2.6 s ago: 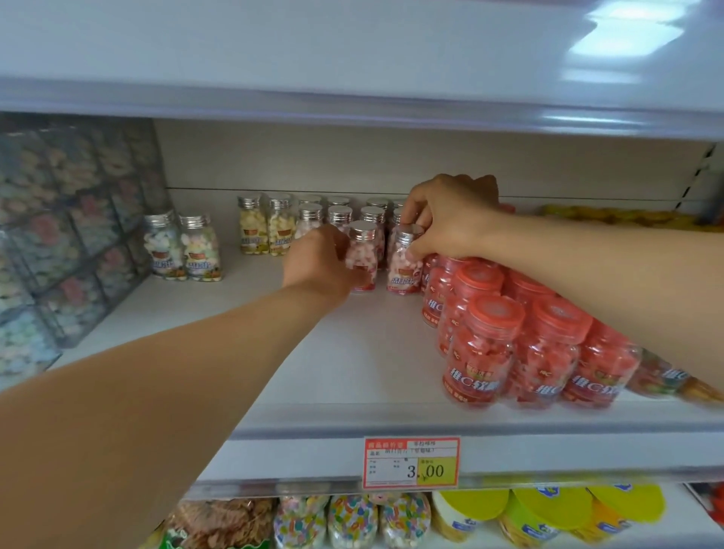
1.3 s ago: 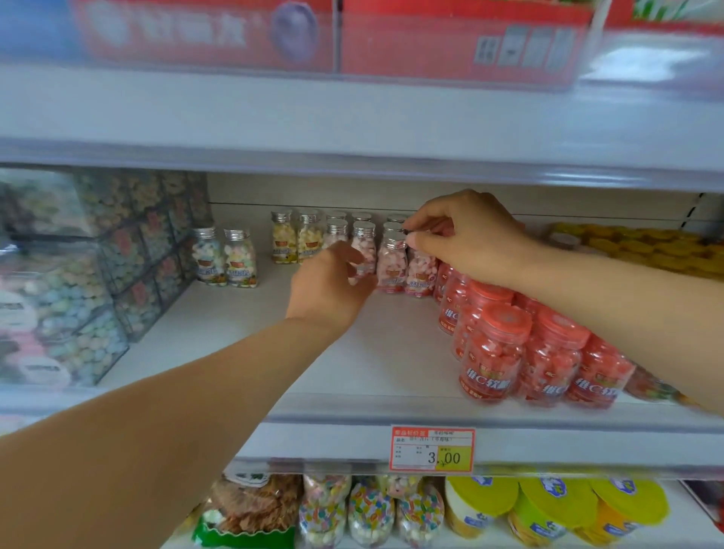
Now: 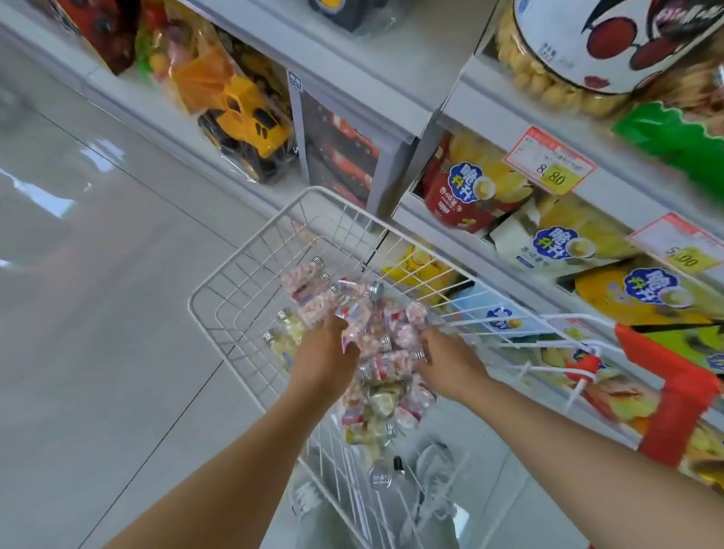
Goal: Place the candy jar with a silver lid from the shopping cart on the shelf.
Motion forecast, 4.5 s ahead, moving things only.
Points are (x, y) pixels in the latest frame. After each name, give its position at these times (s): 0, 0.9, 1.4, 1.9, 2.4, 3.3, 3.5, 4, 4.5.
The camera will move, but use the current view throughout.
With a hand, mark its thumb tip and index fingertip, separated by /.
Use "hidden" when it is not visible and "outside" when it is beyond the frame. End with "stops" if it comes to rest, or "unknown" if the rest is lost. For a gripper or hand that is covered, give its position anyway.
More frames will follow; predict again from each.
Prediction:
pink candy jar with silver lid: hidden (360, 297) (454, 222) hidden hidden hidden hidden hidden hidden
pink candy jar with silver lid: hidden (396, 325) (531, 255) hidden hidden hidden hidden hidden hidden
left hand: (351, 339)/(344, 319) (359, 317)/(354, 309) (466, 229)/(458, 209) unknown
right hand: (414, 360)/(423, 339) (414, 333)/(419, 316) (586, 239)/(583, 203) unknown

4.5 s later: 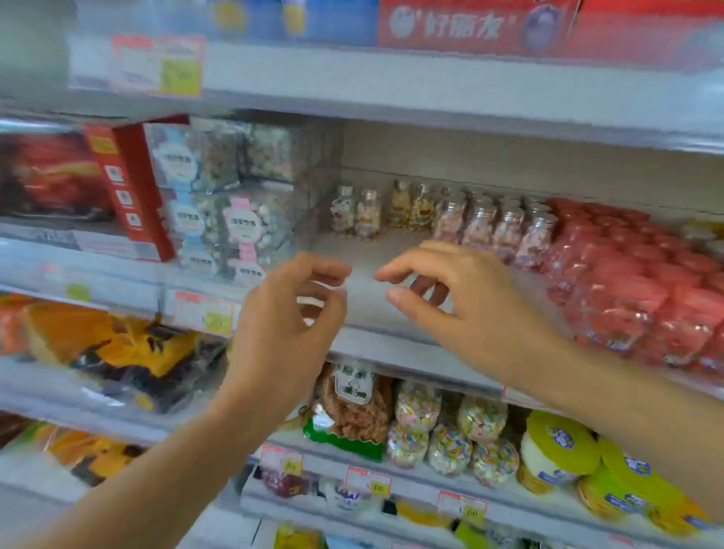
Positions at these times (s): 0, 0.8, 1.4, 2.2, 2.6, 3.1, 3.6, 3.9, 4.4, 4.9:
pink candy jar with silver lid: hidden hidden hidden outside outside (358, 339) (476, 289) (484, 294) stops
gummy jar with pale gray lid: hidden hidden hidden outside outside (480, 402) (698, 310) outside outside outside
left hand: (344, 286)/(356, 275) outside outside outside outside (388, 337)/(370, 360) (514, 291)/(472, 273) (515, 305)/(469, 256) outside outside
right hand: (386, 287)/(375, 278) outside outside outside outside/(262, 529) (441, 399)/(457, 350) (606, 320)/(631, 244) (640, 322)/(657, 244) outside outside

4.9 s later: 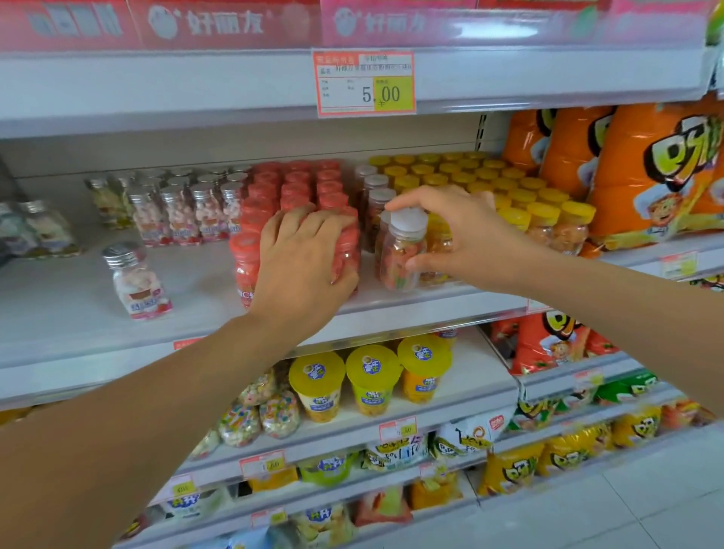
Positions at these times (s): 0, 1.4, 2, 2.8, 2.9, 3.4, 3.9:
pink candy jar with silver lid: (138, 282) (138, 282) (141, 280) (230, 227) (230, 226) (230, 235) (230, 235)
gummy jar with pale gray lid: (402, 249) hidden (192, 258) (192, 258) (192, 258) (192, 258) hidden
left hand: (351, 265)/(349, 221) (222, 251)/(220, 221) (113, 304)/(135, 274) (219, 256)/(224, 224) (221, 255)/(226, 224) (134, 250)/(156, 235) outside
right hand: (399, 264)/(386, 206) (301, 229)/(313, 221) (111, 275)/(106, 240) (215, 226)/(214, 197) (219, 226)/(212, 194) (162, 223)/(146, 208) outside

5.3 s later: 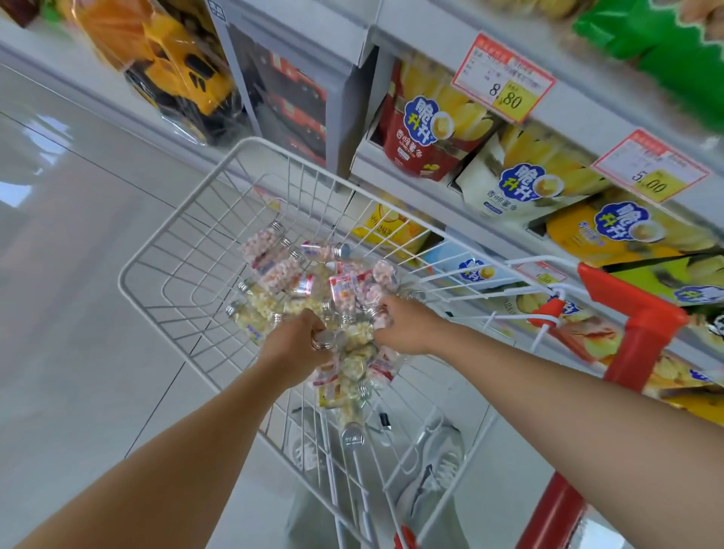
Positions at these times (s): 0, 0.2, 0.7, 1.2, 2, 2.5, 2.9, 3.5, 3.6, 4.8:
left hand: (330, 350)/(321, 328) (327, 312)/(319, 295) outside unknown
right hand: (372, 332)/(380, 302) (368, 317)/(374, 280) unknown

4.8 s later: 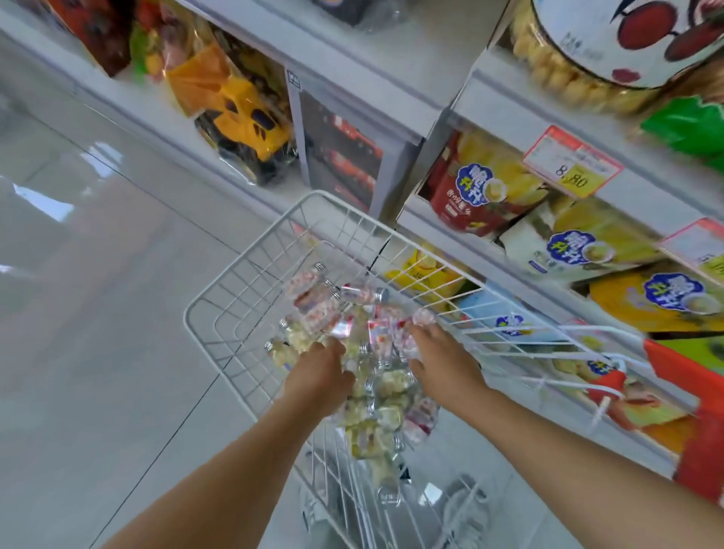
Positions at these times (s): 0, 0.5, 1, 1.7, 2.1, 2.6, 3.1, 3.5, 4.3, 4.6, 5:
left hand: (346, 369)/(342, 345) (325, 381)/(322, 358) (339, 389)/(332, 359) unknown
right hand: (412, 354)/(408, 319) (419, 360)/(417, 323) (425, 355)/(432, 343) unknown

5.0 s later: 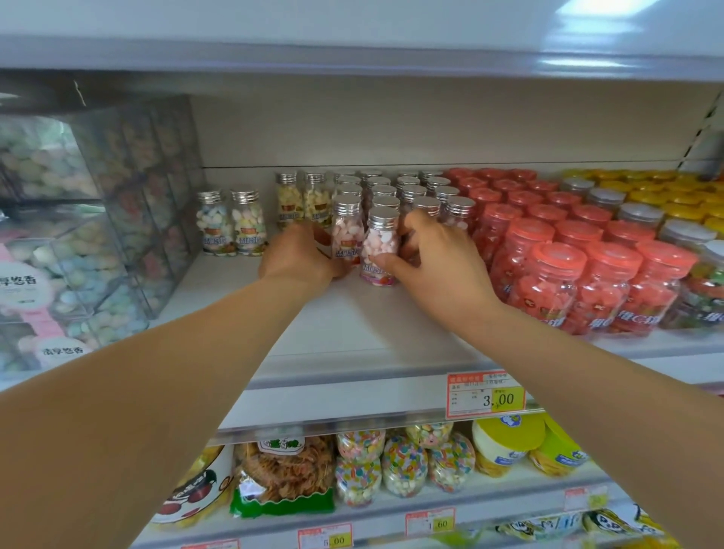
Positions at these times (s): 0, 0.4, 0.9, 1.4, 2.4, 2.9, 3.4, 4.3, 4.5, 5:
pink candy jar with silver lid: (347, 230) (334, 220) (334, 220) hidden hidden hidden hidden hidden hidden hidden
pink candy jar with silver lid: (380, 246) (371, 252) (348, 249) (348, 249) hidden hidden hidden hidden hidden hidden
left hand: (358, 262)/(329, 242) (305, 273)/(312, 262) (303, 283)/(312, 267) outside outside outside outside outside outside outside
right hand: (375, 252)/(399, 235) (369, 259)/(384, 244) (359, 264)/(372, 242) outside outside outside outside outside outside outside

